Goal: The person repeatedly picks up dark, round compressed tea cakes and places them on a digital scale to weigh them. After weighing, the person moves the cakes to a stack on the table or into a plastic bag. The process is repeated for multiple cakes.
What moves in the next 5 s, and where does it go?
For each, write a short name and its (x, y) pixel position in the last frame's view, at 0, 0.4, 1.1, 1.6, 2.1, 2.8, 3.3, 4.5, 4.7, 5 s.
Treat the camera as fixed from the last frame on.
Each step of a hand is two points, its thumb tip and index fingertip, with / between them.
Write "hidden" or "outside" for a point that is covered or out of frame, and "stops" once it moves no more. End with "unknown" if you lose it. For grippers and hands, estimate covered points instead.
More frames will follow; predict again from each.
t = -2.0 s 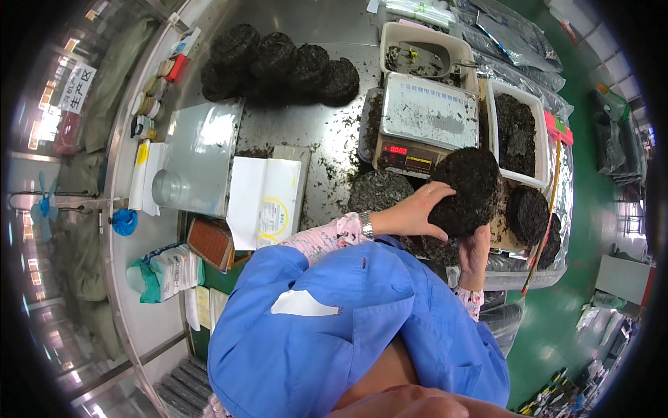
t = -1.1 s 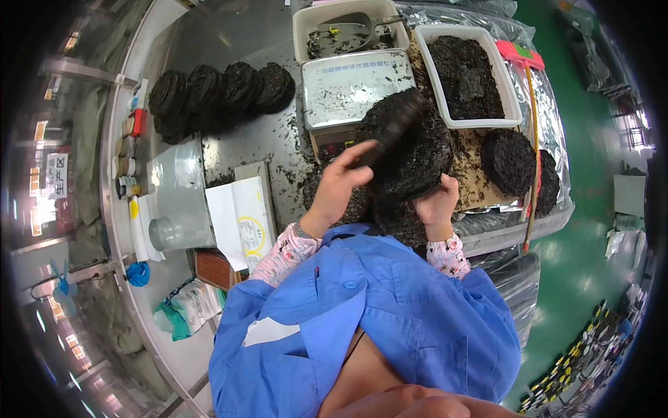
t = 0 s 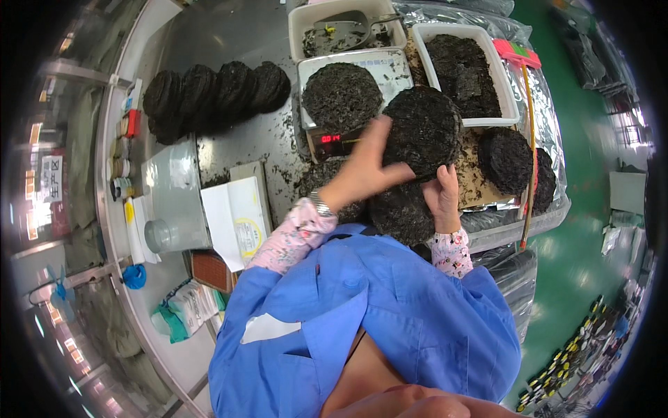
dark round tea cake: (421, 130) (331, 83) (340, 97) (340, 97) hidden hidden hidden hidden hidden hidden
dark round tea cake: hidden (435, 136) (405, 201) (405, 201) (405, 201) (426, 185) hidden (415, 154) (422, 156) (447, 177)
dark round tea cake: (328, 182) (328, 182) (328, 182) (317, 118) (337, 98) (337, 98) (337, 98) hidden hidden hidden
dark round tea cake: hidden hidden hidden (333, 197) (333, 197) (336, 195) (407, 161) (349, 96) (340, 101) (340, 101)
left hand: (398, 165)/(378, 121) (331, 113)/(326, 100) (339, 229)/(344, 193) (278, 124)/(286, 120) (329, 227)/(332, 202) (319, 222)/(320, 205) (403, 217)/(405, 195) (333, 110)/(320, 98) (399, 182)/(384, 133) (425, 203)/(430, 170)
right hand: (441, 168)/(437, 144) (468, 163)/(455, 144) (397, 242)/(401, 195) (409, 244)/(405, 210) (415, 242)/(406, 205) (443, 216)/(442, 193) (448, 195)/(430, 178) (448, 182)/(446, 158) (449, 187)/(450, 161) (443, 193)/(453, 166)

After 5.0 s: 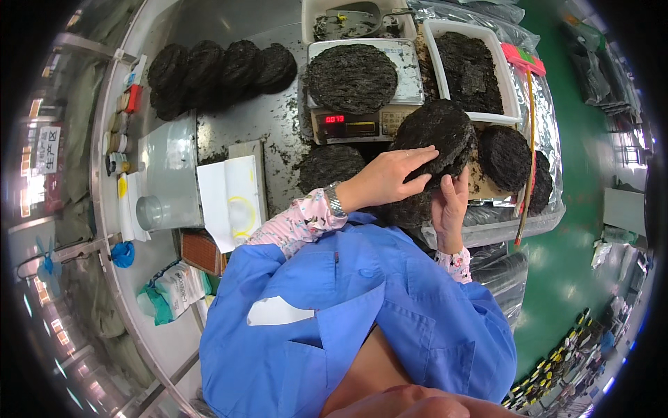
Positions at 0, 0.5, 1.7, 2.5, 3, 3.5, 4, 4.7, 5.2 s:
dark round tea cake: (451, 159) (429, 168) (466, 170) (480, 189) (400, 189) (400, 189) hidden hidden hidden
dark round tea cake: (431, 138) (353, 77) (350, 75) (350, 75) (352, 79) (419, 48) (398, 182) stops
stack of dark tea cakes: hidden hidden (405, 186) (391, 121) (252, 111) (343, 76) (349, 78) (345, 78) (344, 77)
left hand: (429, 182)/(435, 151) (337, 112)/(324, 93) (363, 203)/(378, 179) (349, 135)/(355, 141) (219, 150)/(230, 136) (295, 93)/(308, 93) (273, 146)/(274, 143) (320, 80)/(300, 70) (352, 88)/(369, 72)
right hand: (446, 176)/(456, 152) (467, 185)/(462, 171) (486, 192)/(495, 181) (491, 207)/(497, 191) (375, 122)/(365, 90) (453, 90)/(453, 65) (417, 189)/(423, 165) (387, 72)/(394, 67) (371, 68)/(382, 61)

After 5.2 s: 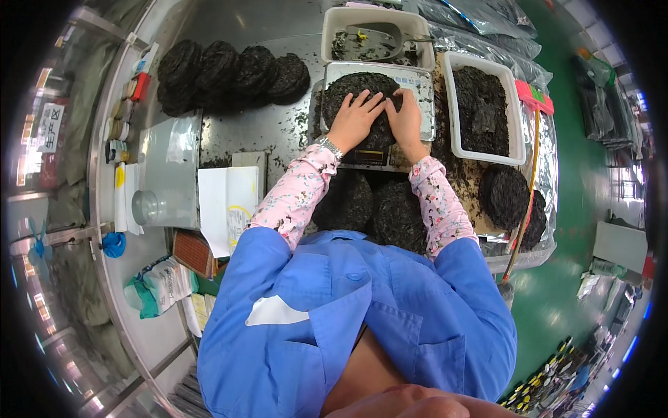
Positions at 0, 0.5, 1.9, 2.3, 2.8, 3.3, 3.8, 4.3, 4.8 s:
stack of dark tea cakes: (361, 107) (369, 105) (364, 90) (358, 99) (263, 143) (213, 177) (217, 179) stops
stack of dark tea cakes: (217, 63) (217, 63) (217, 63) (217, 63) (217, 63) (217, 63) (217, 63) (184, 59) (179, 59)
left hand: (366, 116)/(386, 103) (340, 102)/(355, 81) (345, 123)/(314, 69) (344, 122)/(315, 75) (253, 155)/(238, 141) (217, 191)/(220, 190) (218, 193)/(227, 200) stops
right hand: (388, 100)/(400, 93) (498, 113)/(509, 119) (407, 121)/(413, 75) (399, 124)/(398, 101) (302, 131)/(312, 113) (270, 152)/(281, 150) (194, 71)/(210, 76) (187, 59)/(200, 61) (190, 56)/(200, 61)

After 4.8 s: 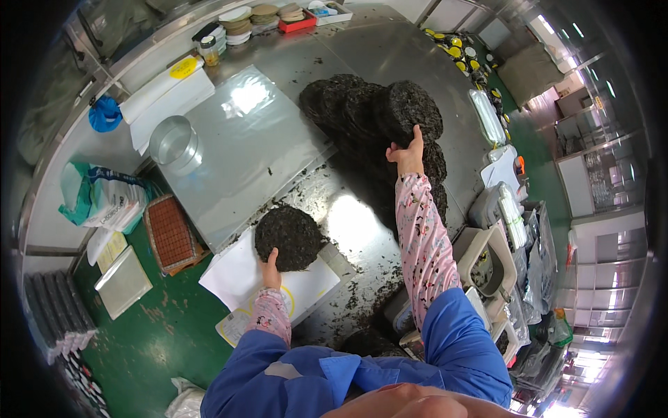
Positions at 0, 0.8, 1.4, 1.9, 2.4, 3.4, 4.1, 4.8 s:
stack of dark tea cakes: (288, 238) (287, 239) (286, 240) (293, 236) (426, 132) (413, 126) (430, 147) (430, 147)
stack of dark tea cakes: (409, 112) (374, 90) stops
dark round tea cake: (380, 360) (380, 360) (380, 360) (380, 360) (380, 360) (380, 360) (380, 364) (439, 396)
left hand: (274, 249)/(261, 251) (272, 250)/(263, 252) (273, 251)/(266, 250) (281, 248)/(275, 235) (408, 132)/(400, 129) (369, 111)/(387, 117) (382, 353)/(366, 331) (408, 409)/(436, 402)
right hand: (416, 124)/(406, 132) (378, 100)/(373, 109) (381, 94)/(379, 110) (381, 291)/(373, 299) (375, 365)/(366, 361) (379, 377)/(373, 371) (378, 386)/(369, 381) outside/(426, 398)

